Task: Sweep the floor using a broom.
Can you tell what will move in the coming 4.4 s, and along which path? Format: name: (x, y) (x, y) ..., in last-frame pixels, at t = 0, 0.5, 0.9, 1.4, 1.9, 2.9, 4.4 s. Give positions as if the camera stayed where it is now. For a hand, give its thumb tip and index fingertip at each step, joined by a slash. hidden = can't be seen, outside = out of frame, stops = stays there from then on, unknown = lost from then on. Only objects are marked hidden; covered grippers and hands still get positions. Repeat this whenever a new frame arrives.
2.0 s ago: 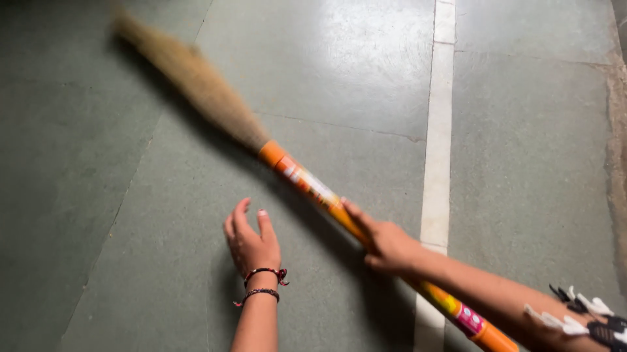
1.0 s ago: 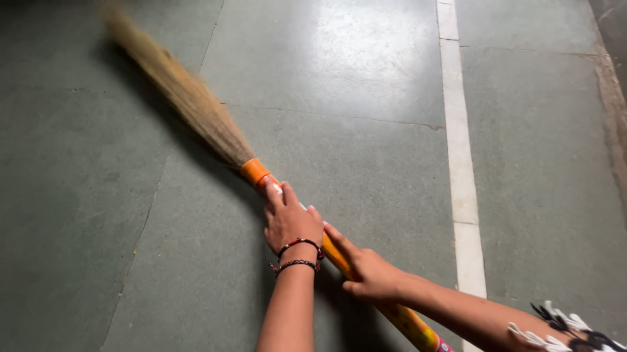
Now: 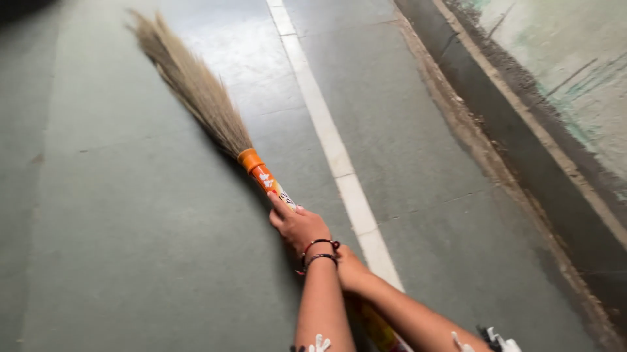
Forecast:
grass broom with orange handle: (250, 159) (240, 170) (127, 247) (144, 291) (212, 196) (317, 155) (73, 339)
left hand: (283, 210)/(251, 195) (283, 224)/(249, 197) (210, 269)/(155, 282) (233, 278)/(188, 311) (281, 225)/(229, 227) (306, 224)/(268, 212) (103, 327)/(11, 341)
right hand: (312, 273)/(314, 261) (294, 294)/(297, 230) (263, 330)/(223, 273) (274, 308)/(249, 288) (315, 269)/(298, 233) (353, 250)/(365, 210) outside/(196, 331)

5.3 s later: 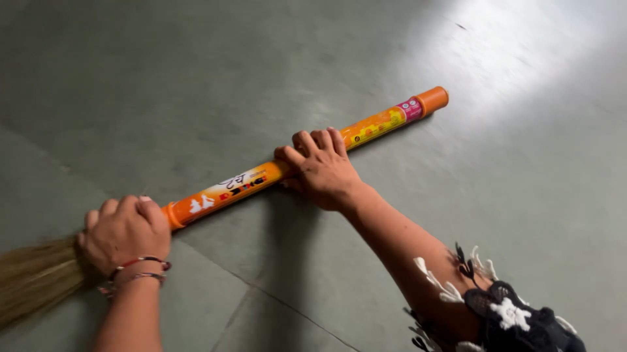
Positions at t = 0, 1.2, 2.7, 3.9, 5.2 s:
grass broom with orange handle: (172, 216) (215, 192) outside outside outside
left hand: (142, 198)/(142, 213) (181, 184)/(184, 202) outside outside outside
right hand: (286, 181)/(281, 150) (271, 120)/(256, 97) outside outside outside

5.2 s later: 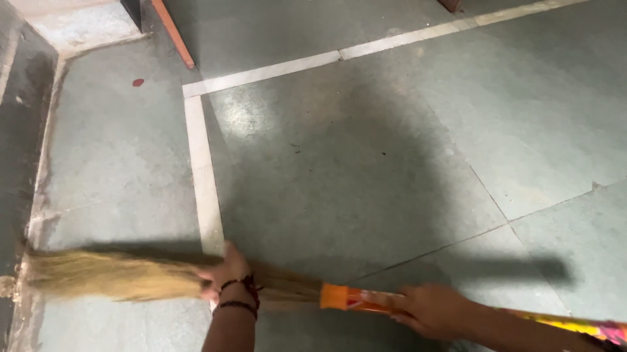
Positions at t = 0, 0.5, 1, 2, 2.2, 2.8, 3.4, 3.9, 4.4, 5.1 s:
grass broom with orange handle: (334, 296) (360, 179) (438, 267) (338, 242) (353, 192) (339, 325) (299, 280) (263, 218) (267, 234) (166, 238)
left hand: (219, 235)/(181, 260) (239, 223)/(216, 232) (266, 246)/(222, 254) (268, 251)/(232, 243) (279, 244)/(249, 239) (258, 245)/(252, 233) (203, 244)/(215, 274) (246, 241)/(221, 255) (254, 250)/(261, 263) (189, 250)/(209, 251)
right hand: (391, 316)/(365, 289) (404, 215)/(390, 185) (488, 292)/(460, 278) (390, 259)/(393, 251) (396, 224)/(380, 195) (398, 335)/(373, 326) (363, 304)/(332, 274) (311, 243)/(287, 219) (316, 261)/(301, 240) (266, 322)/(251, 287)

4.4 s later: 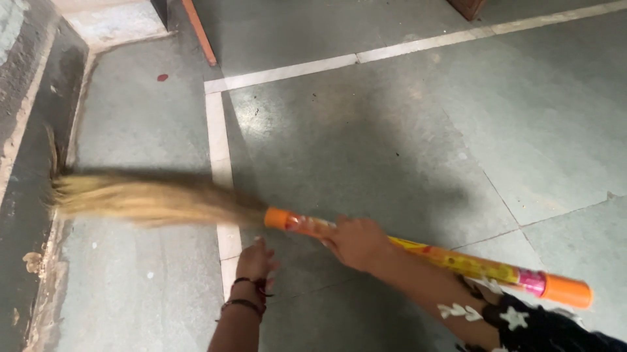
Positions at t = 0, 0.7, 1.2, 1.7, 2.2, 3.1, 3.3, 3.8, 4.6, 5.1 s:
grass broom with orange handle: (277, 218) (184, 215) (209, 148) (215, 160) (236, 199) (363, 160) (359, 133) (372, 207) (376, 178) (373, 232)
left hand: (264, 235)/(270, 250) (204, 229)/(222, 233) (245, 201)/(223, 191) (247, 211)/(217, 200) (295, 235)/(271, 237) (286, 228)/(291, 225) (289, 221)/(291, 221) (297, 220)/(298, 223) (289, 214)/(288, 220) (290, 204)/(287, 202)
right hand: (322, 247)/(308, 226) (272, 296)/(260, 265) (247, 242)/(251, 207) (255, 246)/(259, 217) (322, 276)/(325, 235) (429, 202)/(428, 186) (416, 186)/(417, 178) (448, 240)/(443, 220) (451, 218)/(448, 198) (447, 265)/(440, 239)

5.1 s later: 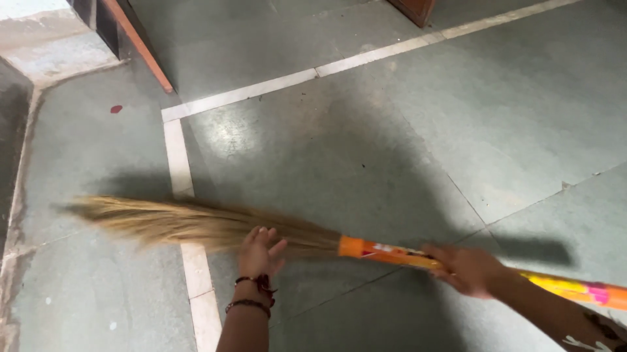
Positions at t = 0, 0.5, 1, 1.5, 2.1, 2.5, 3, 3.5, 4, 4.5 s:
grass broom with orange handle: (351, 247) (349, 205) (423, 237) (352, 215) (366, 158) (365, 224) (335, 129) (376, 96) (440, 241) (429, 226)
left hand: (264, 229)/(262, 226) (264, 226)/(260, 226) (290, 241)/(291, 243) (288, 234)/(289, 236) (282, 242)/(281, 243) (299, 235)/(297, 235) (314, 210)/(316, 213) (298, 195)/(293, 222) (330, 249)/(301, 251) (344, 271)/(320, 283)
right hand: (424, 273)/(416, 248) (425, 251)/(416, 232) (512, 279)/(504, 264) (428, 266)/(420, 246) (420, 210)/(423, 195) (440, 259)/(434, 235) (383, 212)/(374, 206) (322, 179)/(318, 171) (346, 237)/(338, 243) (373, 246)/(407, 255)

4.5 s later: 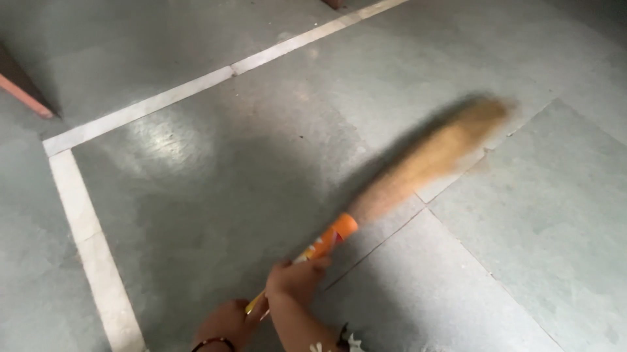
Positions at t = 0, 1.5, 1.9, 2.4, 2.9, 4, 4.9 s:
grass broom with orange handle: (345, 226) (231, 157) (279, 206) (158, 173) (259, 196) (234, 207) (337, 193)
left hand: (267, 296)/(248, 313) (249, 244)/(248, 274) (212, 298)/(186, 310) (153, 259)/(160, 301) (201, 288)/(175, 313) (184, 310)/(165, 331) (255, 257)/(228, 261)
right hand: (291, 262)/(328, 261) (229, 226)/(251, 175) (219, 261)/(252, 237) (194, 260)/(211, 232) (209, 261)/(232, 235) (218, 283)/(208, 254) (267, 218)/(318, 223)

